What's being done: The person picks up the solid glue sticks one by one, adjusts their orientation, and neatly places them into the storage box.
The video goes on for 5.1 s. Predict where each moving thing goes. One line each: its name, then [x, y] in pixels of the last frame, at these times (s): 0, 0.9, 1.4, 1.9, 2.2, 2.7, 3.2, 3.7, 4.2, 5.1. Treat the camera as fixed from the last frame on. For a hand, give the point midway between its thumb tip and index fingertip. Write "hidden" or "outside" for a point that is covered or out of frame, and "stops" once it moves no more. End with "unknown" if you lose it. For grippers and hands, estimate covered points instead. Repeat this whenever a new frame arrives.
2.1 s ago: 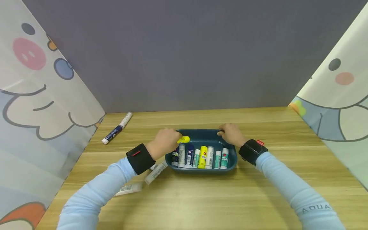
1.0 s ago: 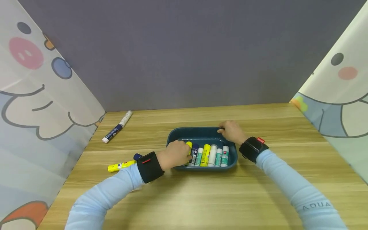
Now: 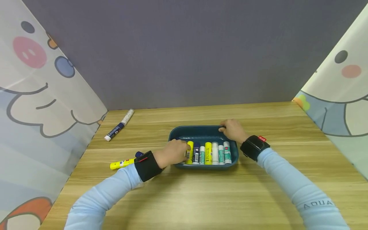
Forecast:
white glue stick: [158, 168] [158, 168] [158, 168] [158, 168] [160, 168] [161, 168] [159, 168] [154, 160] [158, 146] [195, 148]
left hand: [188, 158] [170, 145] [155, 159] [156, 172] [159, 174] [161, 172] [158, 172] [151, 165] [157, 150] [195, 147]

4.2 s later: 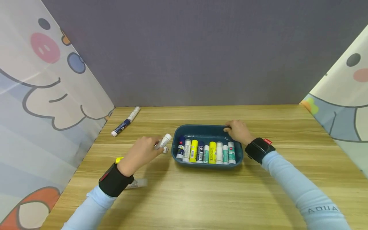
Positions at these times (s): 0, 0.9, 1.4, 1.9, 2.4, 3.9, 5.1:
white glue stick: [163, 143] [200, 146] [199, 153] stops
left hand: [162, 147] [199, 146] [201, 154] [198, 150] [198, 150] [163, 143] [154, 151]

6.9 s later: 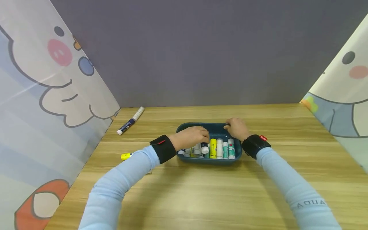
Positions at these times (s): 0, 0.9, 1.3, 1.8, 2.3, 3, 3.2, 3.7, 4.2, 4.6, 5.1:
white glue stick: [138, 171] [138, 171] [138, 171] [138, 171] [138, 171] [138, 171] [138, 171] [140, 168] [146, 165] [152, 166] [173, 157]
left hand: [206, 145] [207, 149] [206, 148] [203, 145] [183, 141] [147, 170] [142, 173] [138, 174] [145, 171] [156, 169] [176, 158]

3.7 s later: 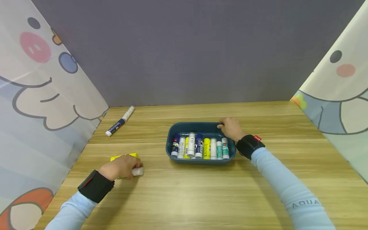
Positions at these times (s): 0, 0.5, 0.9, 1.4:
white glue stick: [132, 172] [138, 169] [145, 170] [167, 160]
left hand: [129, 178] [137, 175] [148, 173] [169, 161]

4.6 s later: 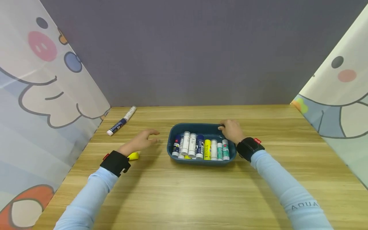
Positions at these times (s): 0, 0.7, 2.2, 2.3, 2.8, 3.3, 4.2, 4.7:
yellow glue stick: [132, 157] [132, 157] [129, 157] [129, 156] [132, 155] [136, 154] [172, 145] [177, 143]
left hand: [157, 137] [136, 150] [126, 161] [126, 160] [129, 159] [136, 151] [176, 141] [181, 140]

